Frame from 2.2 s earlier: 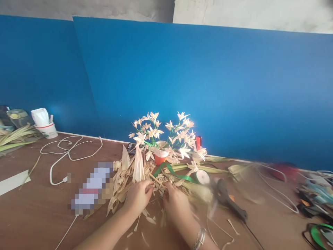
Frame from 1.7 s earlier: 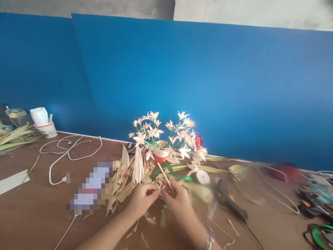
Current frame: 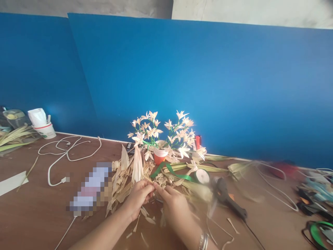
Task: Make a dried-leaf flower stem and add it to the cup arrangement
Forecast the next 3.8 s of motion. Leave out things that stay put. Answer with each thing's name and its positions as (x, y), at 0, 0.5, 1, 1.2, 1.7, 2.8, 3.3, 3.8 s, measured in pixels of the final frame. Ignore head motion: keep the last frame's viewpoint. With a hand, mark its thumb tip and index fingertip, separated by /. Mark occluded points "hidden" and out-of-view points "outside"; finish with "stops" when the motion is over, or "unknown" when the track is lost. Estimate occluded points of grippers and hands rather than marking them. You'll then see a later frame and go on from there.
thin wooden stick: (152, 183) (152, 182) (158, 177) (163, 172) (165, 173) (164, 179) (162, 179) (155, 184)
left hand: (156, 187)/(152, 190) (156, 187)/(152, 190) (154, 188)/(150, 192) (150, 186)/(149, 191) (145, 194)/(148, 196) (160, 190)/(158, 200) (159, 192)/(158, 194) (160, 190)/(160, 193)
right hand: (169, 200)/(154, 184) (169, 201)/(153, 184) (174, 196)/(161, 178) (177, 189)/(166, 173) (176, 188)/(168, 174) (164, 188)/(166, 196) (165, 187)/(162, 188) (160, 194)/(153, 188)

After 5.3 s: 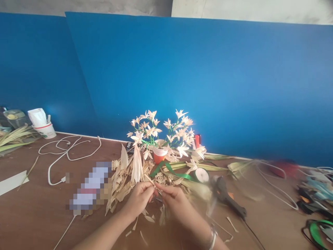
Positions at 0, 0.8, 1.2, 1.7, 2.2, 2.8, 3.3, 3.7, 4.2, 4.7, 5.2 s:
thin wooden stick: (153, 183) (163, 171) (164, 172) (157, 183) (161, 182) (164, 179) (162, 175) (161, 183) (166, 178) (155, 183) (156, 183)
small dried husk petal: (156, 189) (152, 182) hidden hidden hidden hidden hidden hidden hidden hidden hidden
left hand: (154, 187)/(155, 198) (152, 183)/(151, 194) (147, 201)/(148, 201) (156, 192)/(153, 192) (159, 189)/(158, 190) (159, 193)/(159, 196) (156, 185)/(154, 190) (158, 191)/(157, 192) (163, 196)/(160, 194) (159, 187)/(158, 199) (158, 187)/(161, 191)
right hand: (160, 193)/(152, 187) (177, 189)/(166, 172) (176, 188)/(165, 174) (164, 195)/(159, 182) (166, 190)/(165, 198) (162, 189)/(166, 197) (165, 185)/(161, 179) (163, 195)/(164, 200) (163, 188)/(166, 195) (164, 187)/(159, 180) (162, 190)/(155, 187)

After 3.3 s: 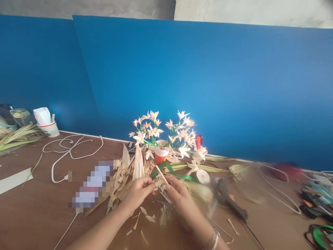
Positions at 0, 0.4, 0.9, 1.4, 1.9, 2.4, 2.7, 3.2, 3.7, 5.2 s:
thin wooden stick: (163, 176) (162, 183) (167, 179) (156, 183) (157, 183) (153, 182) (154, 181) (162, 172) (162, 175) (154, 182)
small dried husk petal: (159, 184) (160, 192) (162, 191) (160, 189) (159, 188) (156, 185) (156, 185) (155, 186) hidden hidden
small dried husk petal: (144, 210) (144, 210) (144, 210) (144, 210) (144, 210) (144, 210) (144, 210) (144, 210) (144, 211) (156, 186)
left hand: (157, 185)/(155, 190) (159, 191)/(158, 192) (164, 197)/(161, 194) (160, 187)/(159, 199) (159, 187)/(161, 191) (156, 187)/(153, 195) (157, 186)/(154, 194) (156, 184)/(153, 194) (142, 210)/(144, 209) (156, 187)/(156, 195)
right hand: (166, 185)/(162, 179) (164, 195)/(165, 200) (163, 188)/(167, 195) (165, 188)/(160, 180) (163, 190)/(156, 187) (167, 196)/(154, 183) (171, 200)/(157, 181) (176, 191)/(166, 174) (174, 189)/(165, 176) (167, 196)/(154, 183)

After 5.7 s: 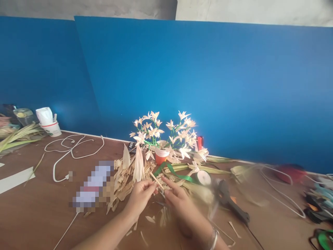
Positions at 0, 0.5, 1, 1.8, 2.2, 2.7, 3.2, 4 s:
thin wooden stick: (158, 183) (153, 182) (155, 180) (167, 172) (166, 173) (161, 183) (168, 175) (168, 178)
small dried husk petal: (150, 219) (150, 219) (150, 219) (150, 219) (154, 219) (160, 193) (163, 188) (163, 189)
left hand: (158, 184)/(158, 192) (155, 186)/(153, 193) (156, 185)/(154, 193) (149, 196)/(153, 198) (144, 219)/(154, 225) (160, 194)/(159, 191) (161, 188)/(161, 192) (161, 189)/(159, 194)
right hand: (165, 189)/(161, 177) (170, 201)/(154, 182) (171, 201)/(156, 181) (180, 191)/(169, 172) (178, 189)/(168, 173) (164, 192)/(163, 197) (165, 186)/(166, 193) (163, 191)/(163, 185)

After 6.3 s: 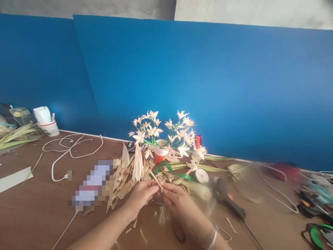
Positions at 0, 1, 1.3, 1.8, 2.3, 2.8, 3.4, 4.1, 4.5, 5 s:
thin wooden stick: (157, 181) (157, 183) (156, 180) (155, 179) (157, 180) (172, 171) (202, 223) stops
small dried husk petal: (160, 187) (156, 186) (156, 185) (155, 184) (157, 183) (153, 176) hidden hidden hidden hidden
left hand: (161, 187)/(160, 191) (156, 184)/(155, 194) (155, 185)/(147, 195) (155, 184)/(149, 194) (156, 184)/(152, 195) (151, 178)/(148, 191) (149, 185)/(152, 190) (152, 183)/(157, 185) (160, 189)/(163, 195) (176, 200)/(180, 201)
right hand: (162, 189)/(158, 190) (166, 189)/(161, 177) (161, 192)/(153, 183) (166, 196)/(153, 181) (163, 187)/(159, 177) (180, 177)/(174, 173) (178, 196)/(177, 205) (203, 186)/(198, 191) (212, 182)/(208, 189) (200, 188)/(193, 186)

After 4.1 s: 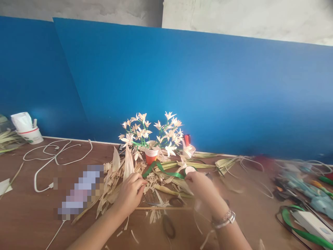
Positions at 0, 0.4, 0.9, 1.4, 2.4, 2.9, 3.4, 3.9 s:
long pale green corn husk: (169, 191) (169, 191) (169, 191) (186, 188) (189, 184) (191, 177) (203, 171) (211, 185)
left hand: (143, 183)/(148, 185) (151, 188)/(155, 194) (167, 198)/(171, 199) (175, 184)/(178, 182) (176, 190)/(180, 191) (172, 180)/(178, 183) (190, 173)/(191, 174) (196, 173)/(194, 177)
right hand: (192, 182)/(187, 188) (199, 177)/(196, 184) (189, 184)/(183, 183) (189, 174)/(186, 173) (189, 171)/(186, 168) (199, 168)/(200, 178) (195, 171)/(198, 177) (197, 172)/(197, 176)

